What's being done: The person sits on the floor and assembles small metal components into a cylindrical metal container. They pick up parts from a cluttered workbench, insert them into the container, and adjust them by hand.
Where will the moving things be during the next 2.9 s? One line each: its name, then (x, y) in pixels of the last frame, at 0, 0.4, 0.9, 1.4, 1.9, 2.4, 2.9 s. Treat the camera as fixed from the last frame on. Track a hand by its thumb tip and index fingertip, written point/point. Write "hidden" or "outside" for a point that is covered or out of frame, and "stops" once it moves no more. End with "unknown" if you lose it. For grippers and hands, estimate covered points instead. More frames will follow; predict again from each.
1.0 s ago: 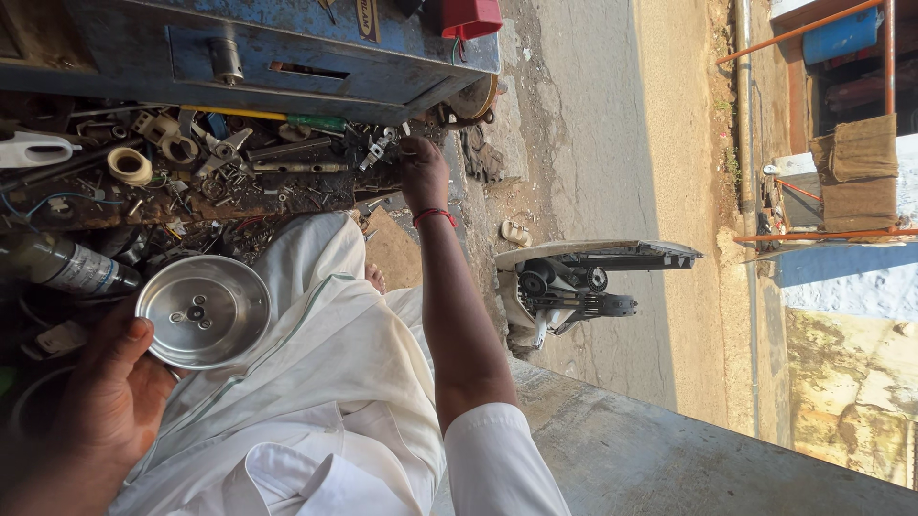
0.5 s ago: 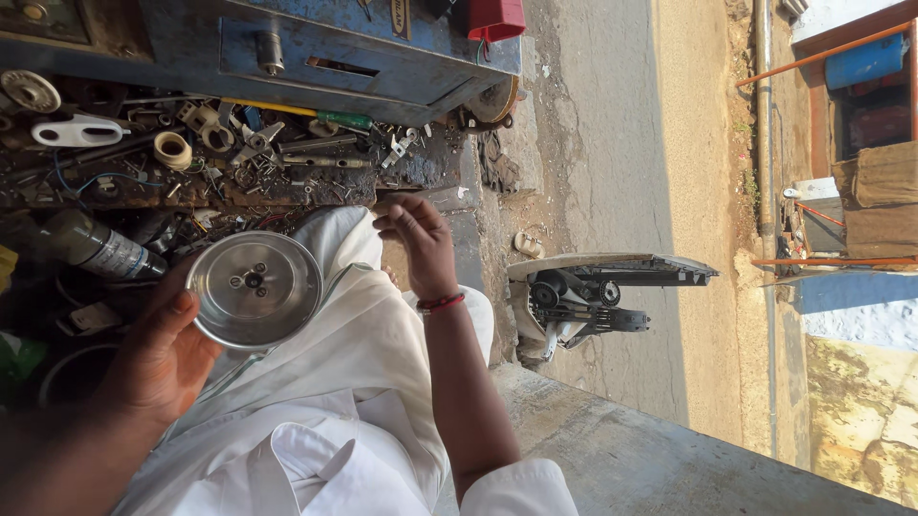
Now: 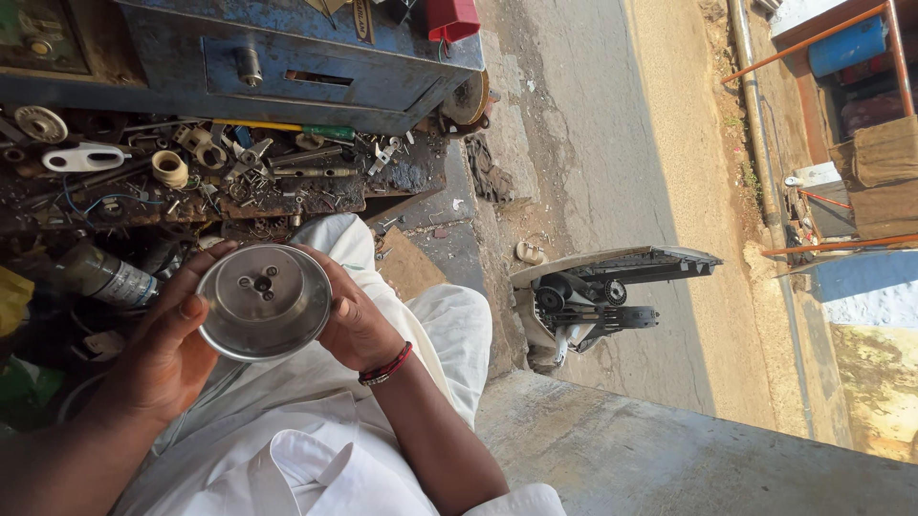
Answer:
steel mixer jar with black base: (264, 300) (267, 306) (290, 281) (221, 301) (215, 320) (216, 330) (216, 331)
left hand: (195, 302)/(235, 250) (193, 318)/(238, 246) (240, 343)/(214, 300) (181, 307)/(202, 282) (144, 326)/(189, 315) (148, 317)/(204, 298) (145, 319)/(208, 302)
right hand: (346, 306)/(289, 249) (330, 347)/(316, 237) (319, 348)/(365, 230) (225, 395)/(277, 310) (301, 336)/(293, 299) (296, 345)/(263, 322) (285, 356)/(282, 336)

